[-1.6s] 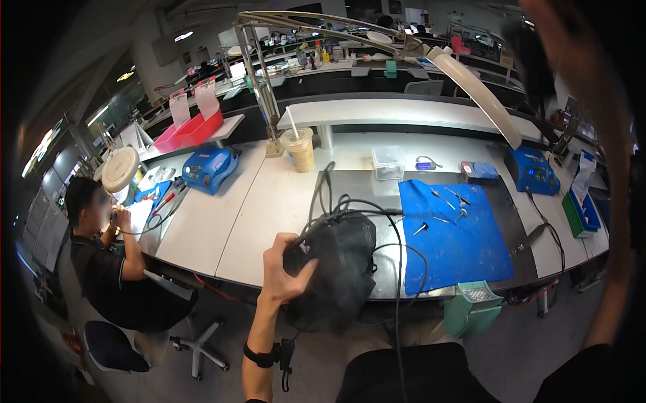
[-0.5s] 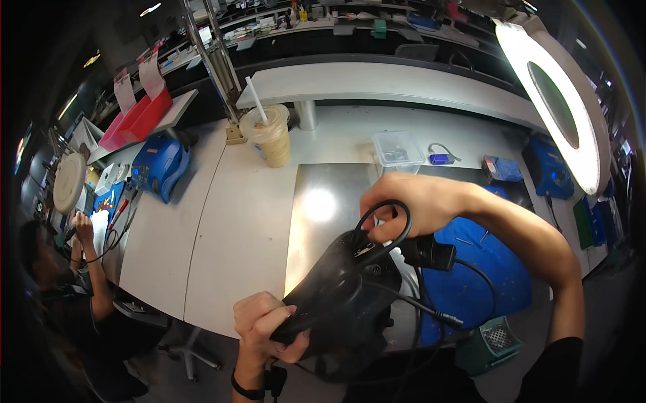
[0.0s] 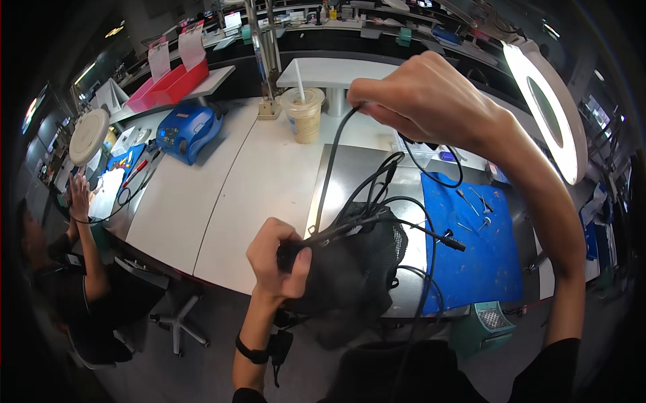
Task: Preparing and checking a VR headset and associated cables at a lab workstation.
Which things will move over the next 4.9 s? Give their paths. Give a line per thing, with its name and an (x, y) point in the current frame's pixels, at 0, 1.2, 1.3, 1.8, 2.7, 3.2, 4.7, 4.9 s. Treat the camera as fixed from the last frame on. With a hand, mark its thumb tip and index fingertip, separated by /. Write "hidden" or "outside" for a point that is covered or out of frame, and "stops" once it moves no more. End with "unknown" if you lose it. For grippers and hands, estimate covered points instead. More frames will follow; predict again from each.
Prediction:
black mesh bag with bundled cables: (348, 264) (345, 263) (346, 262) (349, 261) (340, 260) (354, 244) (344, 256) (345, 257)
small black wired device with strap: (419, 136) (331, 163) (327, 156) (263, 3) (422, 117) (354, 86) (313, 174) (311, 174)
left hand: (308, 251)/(297, 237) (295, 227)/(288, 217) (296, 227)/(288, 217) (295, 218)/(284, 216) (300, 207)/(308, 193) (293, 186)/(292, 171) (311, 185)/(292, 146) (315, 188)/(296, 148)
right hand: (375, 110)/(372, 101) (282, 153)/(270, 159) (275, 144)/(263, 149) outside (458, 90)/(458, 88) (372, 57)/(383, 50) (301, 157)/(290, 150) (293, 159)/(288, 151)

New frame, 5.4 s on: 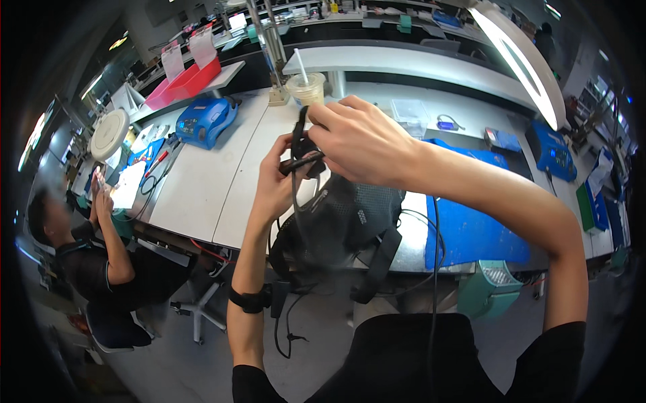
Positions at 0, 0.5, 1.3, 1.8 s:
small black wired device with strap: (306, 151) (301, 181) (295, 194) (298, 196)
left hand: (315, 157)/(306, 133) (306, 177)/(301, 165) (296, 195)/(296, 180) (303, 207)/(301, 184)
right hand: (329, 157)/(328, 141) (338, 134)/(335, 126) (317, 148)/(313, 131) (324, 163)/(323, 157)

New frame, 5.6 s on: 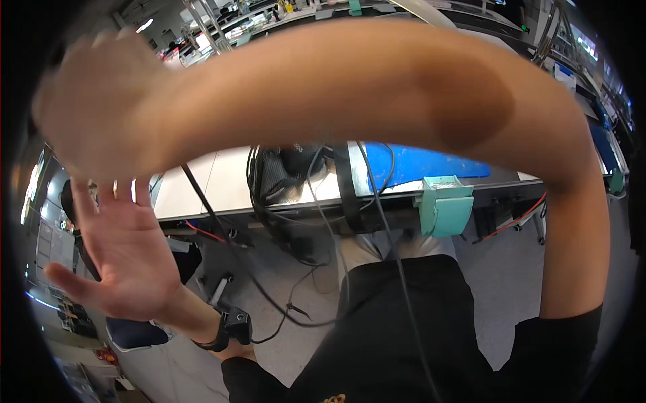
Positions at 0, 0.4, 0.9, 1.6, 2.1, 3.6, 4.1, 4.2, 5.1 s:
small black wired device with strap: hidden (67, 194) (86, 280) (295, 198) (297, 185) (252, 209) (391, 257) stops
left hand: (57, 242)/(100, 151) (101, 230)/(83, 207) (86, 291)/(88, 244) (313, 205)/(303, 190) (304, 185)/(300, 188) (229, 204)/(254, 195) (366, 240)/(370, 232) (359, 237)/(371, 230) (383, 257)/(380, 241)
right hand: (89, 123)/(87, 97) (154, 254)/(131, 229) (384, 124)/(373, 117) (342, 150)/(333, 144) (330, 132)/(326, 124) (403, 190)/(406, 149) (383, 260)/(353, 217) (388, 255)/(372, 216) (403, 274)/(412, 262)

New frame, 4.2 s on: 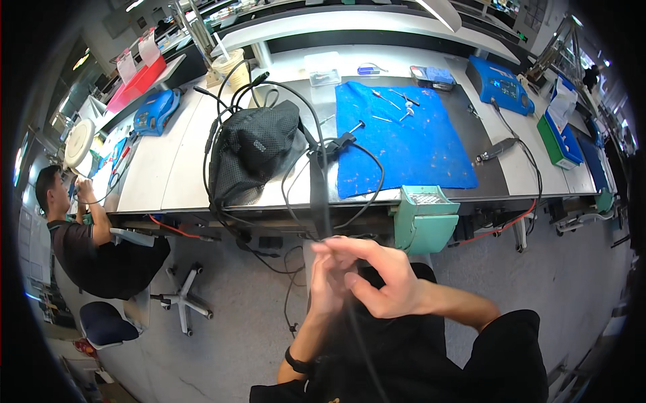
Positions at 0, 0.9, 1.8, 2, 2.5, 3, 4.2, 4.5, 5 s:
small black wired device with strap: (361, 274) (360, 267) (375, 279) (370, 275) (369, 283) (382, 285) (396, 315) (396, 311) (391, 307)
left hand: (322, 248)/(337, 239) (348, 272)/(346, 253) (397, 287)/(365, 262) (394, 284)/(359, 262) (382, 284)/(360, 266) (374, 292)/(365, 281) (390, 322)/(389, 314) (393, 321)/(389, 313) (372, 318)/(385, 275)
right hand: (352, 277)/(334, 235) (371, 290)/(380, 277) (397, 268)/(401, 240) (387, 259)/(389, 216) (386, 255)/(393, 204) (356, 273)/(363, 210) (217, 242)/(230, 258) (259, 276)/(266, 270) (287, 305)/(292, 297)

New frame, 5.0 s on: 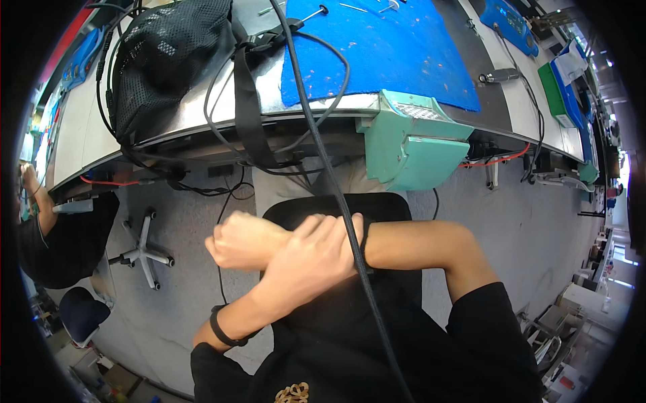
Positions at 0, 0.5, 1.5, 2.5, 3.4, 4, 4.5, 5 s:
small black wired device with strap: (363, 257) (381, 258) (374, 259) (373, 251) (353, 254) (350, 257) (378, 266) (373, 251)
left hand: (339, 269)/(355, 215) (376, 266)/(386, 216) (367, 278)/(380, 275) (378, 259)/(379, 251) (350, 249)/(349, 244) (346, 248)/(344, 240) (372, 263)/(360, 254) (360, 255)/(362, 240)
right hand: (236, 252)/(240, 241) (258, 248)/(267, 236) (238, 194)/(249, 207) (270, 228)/(273, 224) (262, 225)/(269, 221) (275, 237)/(272, 228) (259, 224)/(264, 216) (265, 194)/(270, 202)

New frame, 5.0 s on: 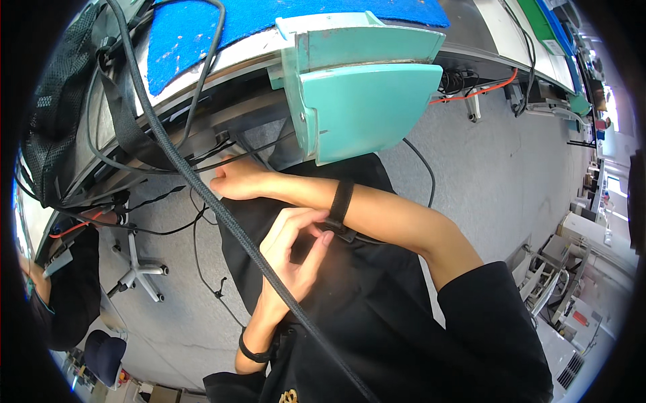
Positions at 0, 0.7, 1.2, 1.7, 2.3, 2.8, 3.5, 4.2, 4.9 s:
left hand: (327, 236)/(324, 220) (332, 240)/(331, 231) (353, 235)/(337, 218) (341, 239)/(329, 222) (339, 239)/(329, 223) (332, 237)/(339, 229) (344, 246)/(341, 211) (320, 143)/(301, 159) (345, 281)/(339, 287)
right hand: (214, 185)/(224, 190) (209, 172)/(222, 182) (209, 158)/(219, 171) (204, 159)/(214, 172) (205, 161)/(211, 172) (209, 163)/(216, 177) (204, 179)/(216, 193) (253, 316)/(254, 294) (279, 272)/(270, 261)

